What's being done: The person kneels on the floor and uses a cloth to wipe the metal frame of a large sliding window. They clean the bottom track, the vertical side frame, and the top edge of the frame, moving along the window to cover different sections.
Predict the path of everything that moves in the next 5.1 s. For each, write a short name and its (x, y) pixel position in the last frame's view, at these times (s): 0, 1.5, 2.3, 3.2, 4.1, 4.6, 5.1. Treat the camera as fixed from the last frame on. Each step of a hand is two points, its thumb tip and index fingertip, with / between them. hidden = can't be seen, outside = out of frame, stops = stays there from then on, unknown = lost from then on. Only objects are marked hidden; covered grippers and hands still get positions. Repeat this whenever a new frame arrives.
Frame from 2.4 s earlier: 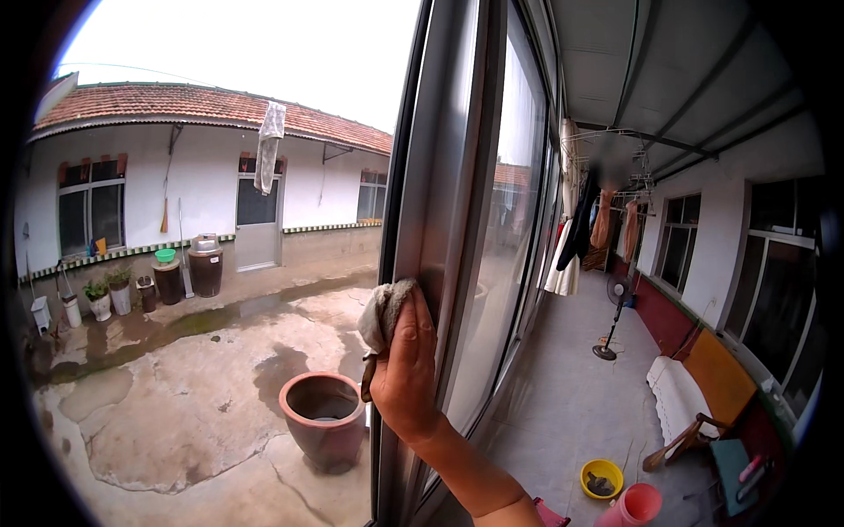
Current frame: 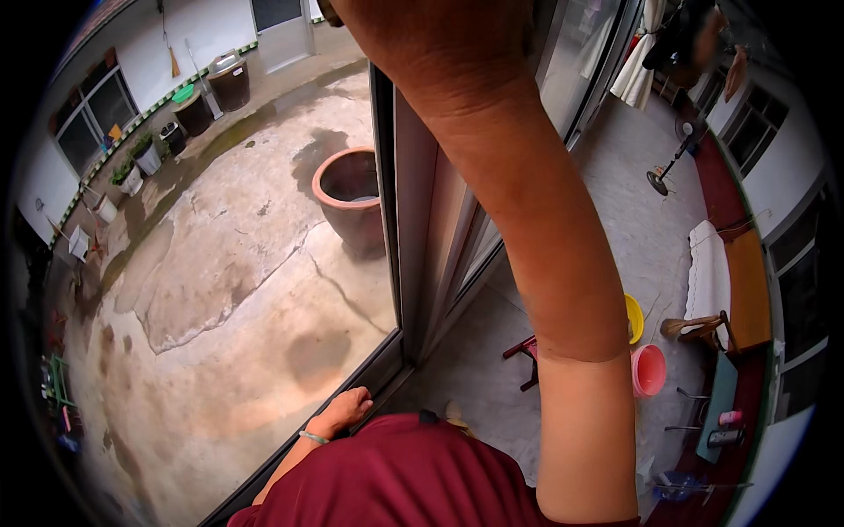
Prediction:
grey-beige cleaning cloth: (330, 12) (428, 328) (458, 230) hidden hidden hidden hidden

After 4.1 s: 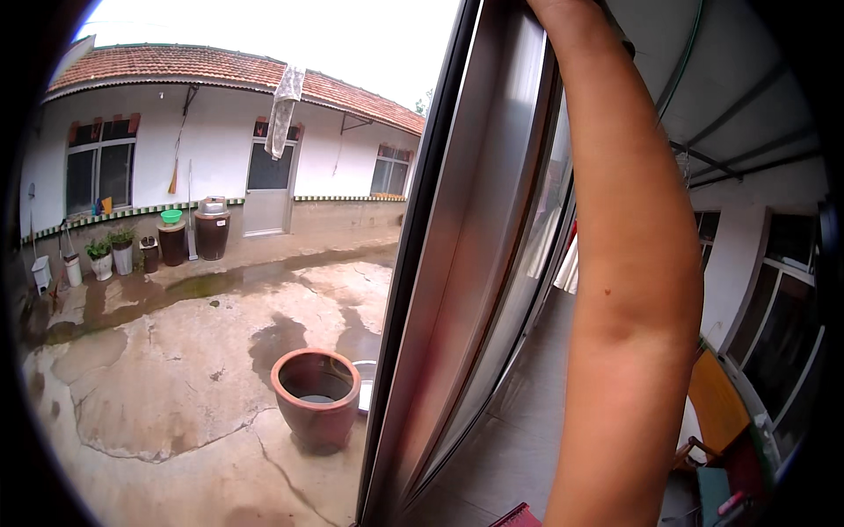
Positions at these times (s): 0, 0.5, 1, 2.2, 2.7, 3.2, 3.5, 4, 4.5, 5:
grey-beige cleaning cloth: hidden hidden hidden (403, 448) (384, 497) (412, 443) (445, 377) (482, 192) (494, 126) (502, 78)

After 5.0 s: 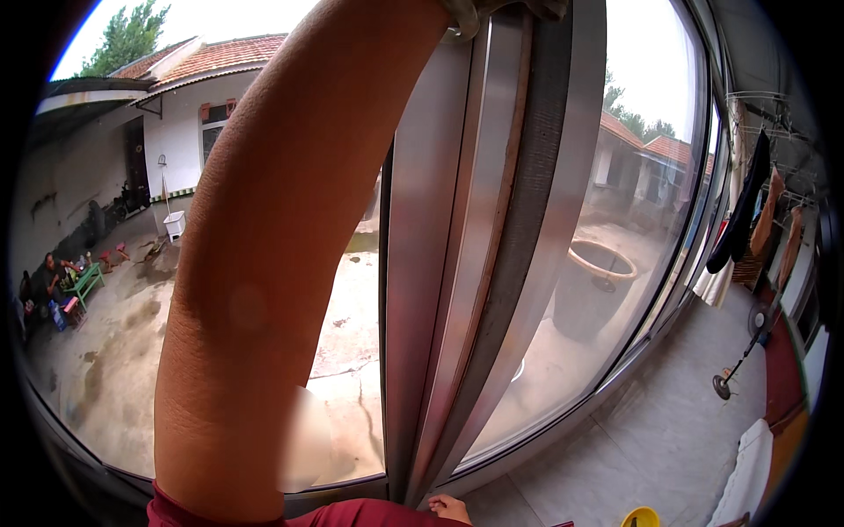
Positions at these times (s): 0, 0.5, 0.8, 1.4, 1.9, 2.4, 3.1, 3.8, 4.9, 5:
grey-beige cleaning cloth: (543, 9) (494, 255) (459, 266) (426, 404) (438, 397) (457, 190) (475, 299) (517, 12) (544, 34) (535, 92)
left hand: outside (473, 80)/(460, 16) (455, 285)/(437, 228) (434, 431)/(412, 389) (429, 379)/(413, 344) (463, 103)/(405, 68) (457, 267)/(441, 220) outside outside (489, 5)/outside
right hand: (430, 504)/(428, 500) (443, 525)/(434, 522) outside outside outside outside (422, 490)/(432, 479) (427, 462)/(445, 440) (438, 462)/(440, 458) (426, 473)/(433, 467)

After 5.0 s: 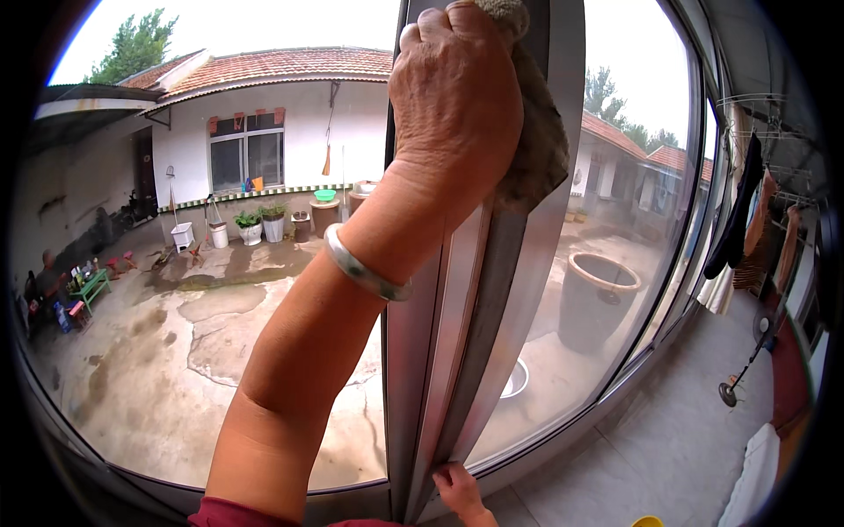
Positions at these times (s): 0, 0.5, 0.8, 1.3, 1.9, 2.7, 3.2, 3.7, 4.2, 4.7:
grey-beige cleaning cloth: (531, 125) (453, 383) (482, 316) (463, 290) (457, 201) (469, 71) (472, 9) (449, 319) (478, 52) outside
left hand: (491, 47)/(466, 26) (452, 374)/(439, 348) (464, 296)/(449, 258) (450, 317)/(430, 256) (457, 406)/(441, 372) (462, 409)/(447, 403) (467, 404)/(450, 401) (462, 399)/(464, 369) (458, 409)/(446, 401) (448, 408)/(444, 411)
right hand: (434, 476)/(441, 470) (457, 505)/(458, 498) (451, 509)/(454, 500) (443, 401)/(470, 373) (446, 233)/(479, 169) outside outside (448, 343)/(467, 331) (493, 84)/(507, 56) outside

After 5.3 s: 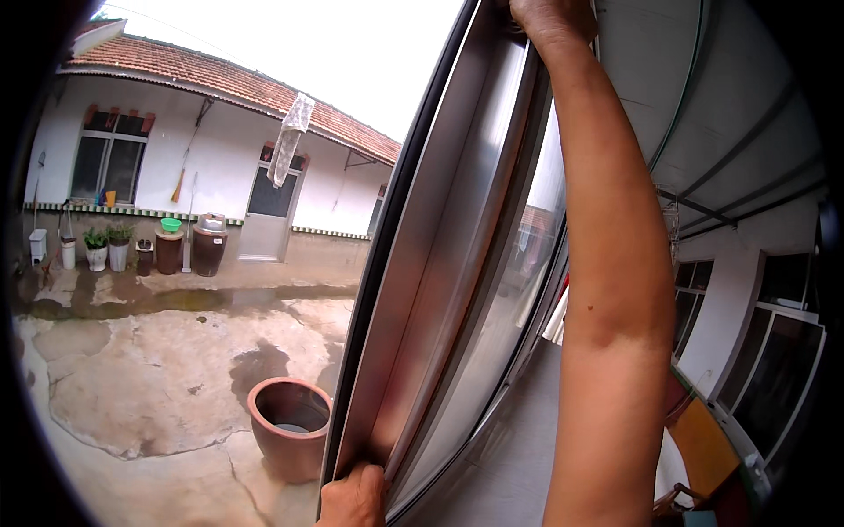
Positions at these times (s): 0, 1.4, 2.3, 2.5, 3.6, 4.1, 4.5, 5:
grey-beige cleaning cloth: hidden (461, 219) (450, 168) (468, 87) hidden (423, 198) (362, 438) (367, 447)
left hand: (384, 479)/(379, 481) (381, 472)/(373, 470) (383, 476)/(378, 472) (381, 474)/(374, 471) (393, 482)/(385, 480) (387, 478)/(380, 474) (368, 504)/(365, 488) (360, 520)/(358, 495)
right hand: outside (524, 148)/(519, 128) (466, 203)/(456, 152) (495, 69)/(482, 36) outside (439, 203)/(439, 202) (365, 475)/(354, 459) (354, 457)/(390, 434)

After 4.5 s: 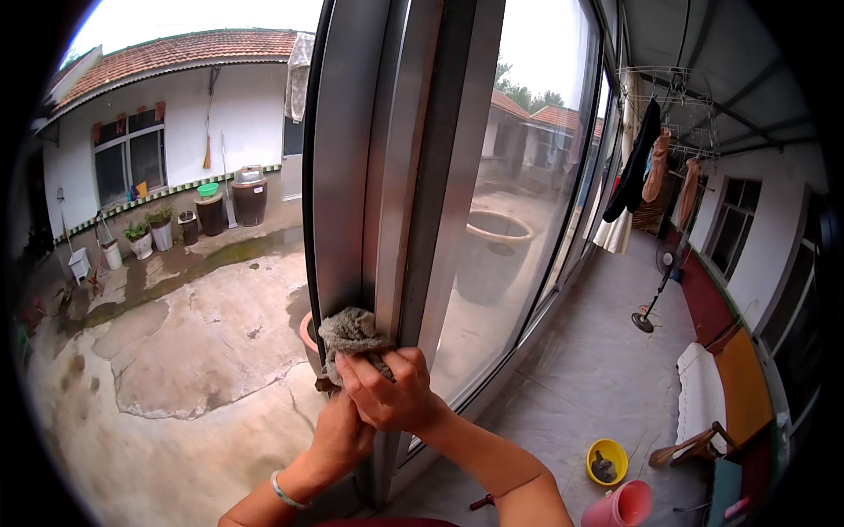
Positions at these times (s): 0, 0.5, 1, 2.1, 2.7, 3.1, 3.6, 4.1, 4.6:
grey-beige cleaning cloth: (352, 339) (359, 349) (365, 102) hidden (355, 391) (411, 362) (416, 269) outside (459, 45)
left hand: (374, 414)/(370, 396) (377, 433)/(374, 406) (384, 426)/(376, 420) (382, 432)/(374, 428) (375, 432)/(381, 422) (374, 428)/(372, 418) (371, 426)/(370, 421) (375, 435)/(382, 416) (370, 437)/(379, 415)
right hand: (357, 379)/(342, 361) (351, 361)/(380, 333) (363, 122)/(427, 38) outside (372, 400)/(374, 379) (405, 382)/(447, 339) (389, 295)/(466, 227) outside outside

